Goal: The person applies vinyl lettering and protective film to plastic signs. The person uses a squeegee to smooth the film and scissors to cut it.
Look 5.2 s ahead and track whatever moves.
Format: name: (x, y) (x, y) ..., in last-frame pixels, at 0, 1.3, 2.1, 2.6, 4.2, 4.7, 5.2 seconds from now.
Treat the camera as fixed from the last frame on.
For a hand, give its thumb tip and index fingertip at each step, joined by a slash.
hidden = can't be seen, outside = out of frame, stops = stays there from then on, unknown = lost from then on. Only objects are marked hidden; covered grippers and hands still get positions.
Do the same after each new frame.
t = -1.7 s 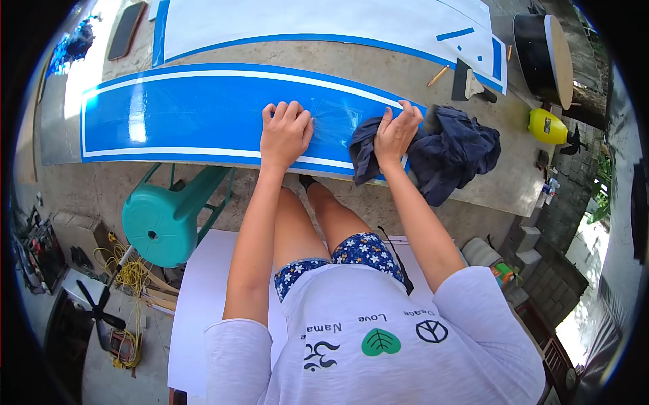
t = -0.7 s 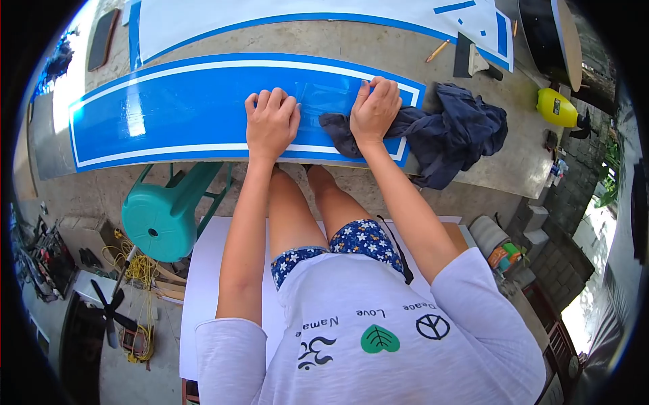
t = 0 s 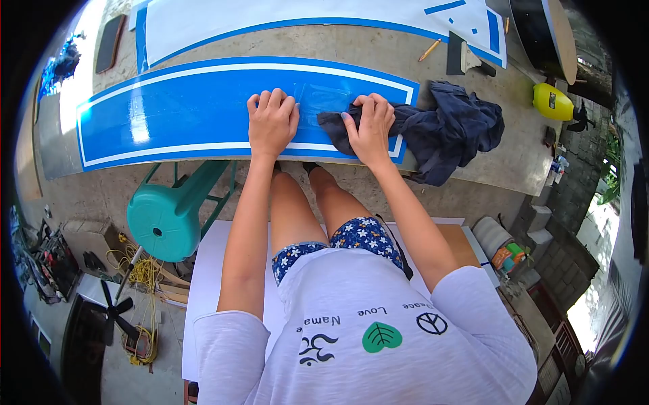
clear plastic film strip: (315, 103) (317, 106) (310, 109) (304, 108) (278, 107) (280, 105) (283, 104)
left hand: (296, 105)/(290, 106) (293, 106)/(286, 109) (279, 108)/(273, 113) (271, 108)/(264, 111) (240, 107)/(234, 113) (241, 107)/(235, 112) (248, 104)/(242, 107)
right hand: (353, 110)/(364, 101) (359, 76)/(365, 85) (356, 77)/(361, 86) (357, 77)/(362, 86) (357, 78)/(361, 85) (365, 79)/(371, 87) (357, 107)/(375, 93)

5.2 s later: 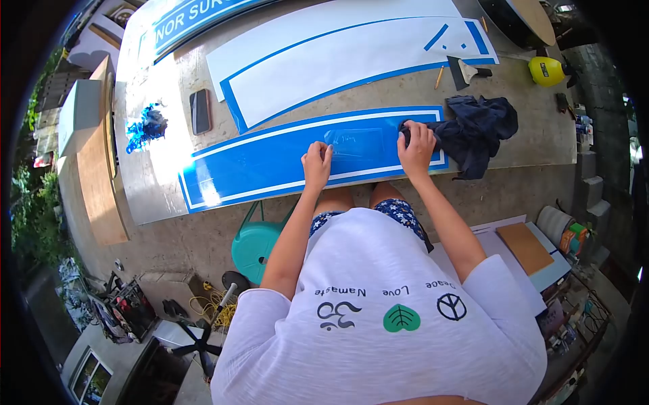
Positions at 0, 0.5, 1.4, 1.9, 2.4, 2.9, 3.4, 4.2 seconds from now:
clear plastic film strip: (354, 144) (370, 143) (356, 148) (373, 143) stops
left hand: (332, 148)/(328, 150) (358, 135)/(351, 121) (354, 138)/(363, 130) (368, 129)/(366, 130) (374, 138)/(363, 133) (379, 139)/(362, 123) (378, 139)/(368, 129) (383, 133)/(374, 140)
right hand: (399, 134)/(407, 123) (344, 173)/(360, 140) (363, 157)/(365, 146) (377, 158)/(371, 151) (375, 156)/(373, 157) (375, 157)/(368, 159) (387, 148)/(393, 159) (377, 153)/(383, 139)

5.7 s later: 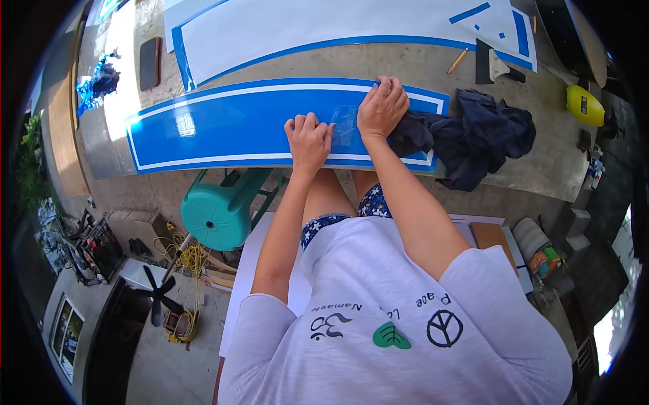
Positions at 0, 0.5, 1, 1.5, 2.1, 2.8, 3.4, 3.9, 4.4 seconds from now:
clear plastic film strip: (344, 126) (336, 126) (325, 125) (319, 124) (306, 124) (291, 125) (281, 126) (271, 126) (261, 126)
left hand: (332, 125)/(324, 133) (323, 126)/(313, 132) (311, 126)/(301, 136) (298, 124)/(291, 136) (281, 123)/(275, 136) (263, 125)/(257, 138) (249, 128)/(244, 141) (238, 127)/(232, 139) (231, 126)/(230, 137)

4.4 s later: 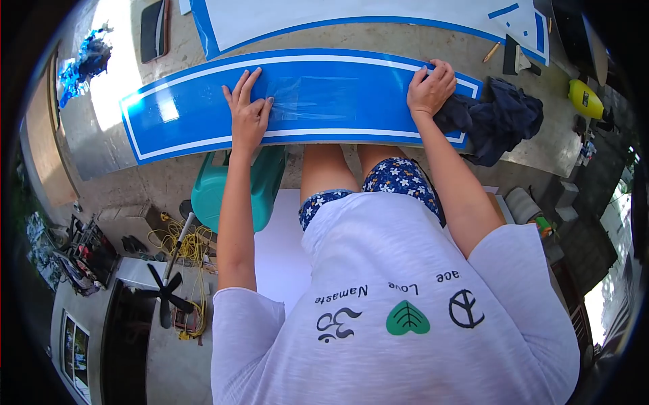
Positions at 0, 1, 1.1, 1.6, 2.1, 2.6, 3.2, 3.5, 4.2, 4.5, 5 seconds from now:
dark navy cloth: (495, 118) (458, 115) (458, 115) (460, 116) (470, 115) (463, 111) stops
clear plastic film strip: (306, 99) (306, 101) (306, 101) (309, 100) (314, 100) (302, 106) (338, 97) (329, 98) (341, 110) (338, 110) (333, 112)
left hand: (270, 98)/(267, 111) (270, 101)/(267, 110) (271, 102)/(269, 111) (273, 101)/(270, 108) (273, 100)/(270, 106) (280, 102)/(276, 110) (311, 104)/(320, 109) (331, 112)/(319, 110) (330, 105)/(325, 93) stops
right hand: (423, 66)/(433, 61) (372, 112)/(377, 102) (372, 112)/(377, 102) (374, 102)/(380, 100) (419, 104)/(428, 105) (332, 104)/(330, 103) (323, 98)/(314, 94) (320, 103)/(315, 92) (348, 101)/(324, 94) (347, 100)/(321, 93) (343, 97)/(319, 89)

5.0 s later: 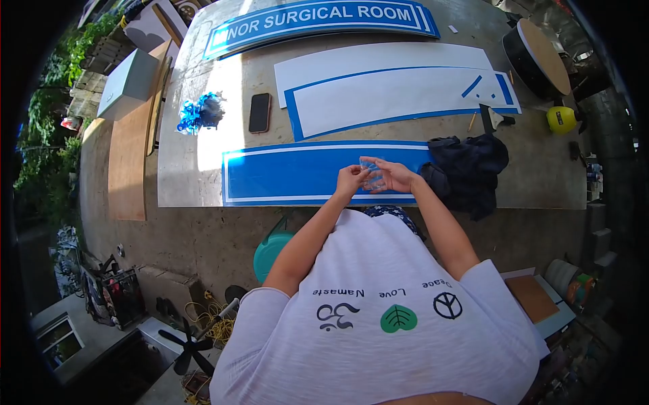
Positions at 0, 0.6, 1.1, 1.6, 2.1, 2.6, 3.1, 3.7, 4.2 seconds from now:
clear plastic film strip: (372, 175) (370, 171) (371, 169) (371, 172) (372, 173) (371, 172) (366, 173) (358, 173) (349, 172)
left hand: (368, 169)/(367, 169) (365, 166)/(363, 168) (364, 167)/(361, 170) (370, 168)/(367, 171) (366, 170)/(359, 174) (362, 171)/(356, 174) (356, 170)/(350, 174) (348, 170)/(342, 173) (336, 169)/(330, 173)
right hand: (376, 161)/(363, 160) (381, 162)/(375, 154) (372, 183)/(374, 175) (381, 181)/(380, 175) (398, 139)/(407, 132) stops

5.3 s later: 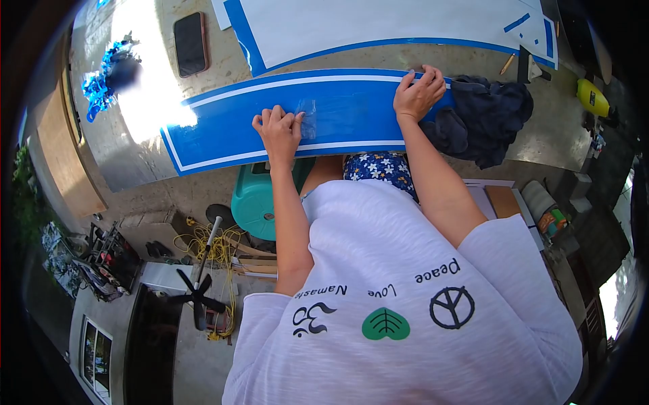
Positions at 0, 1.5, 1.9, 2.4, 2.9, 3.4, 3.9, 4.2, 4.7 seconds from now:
clear plastic film strip: (319, 118) (293, 119) (287, 120) (282, 120) (278, 121) (273, 123) (271, 122) (269, 123) (264, 124)
left hand: (302, 114)/(293, 122) (273, 117)/(265, 128) (265, 118)/(258, 129) (259, 120)/(253, 130) (251, 123)/(247, 131) (240, 124)/(239, 134) (232, 127)/(232, 137) (230, 129)/(226, 136) (223, 130)/(222, 141)

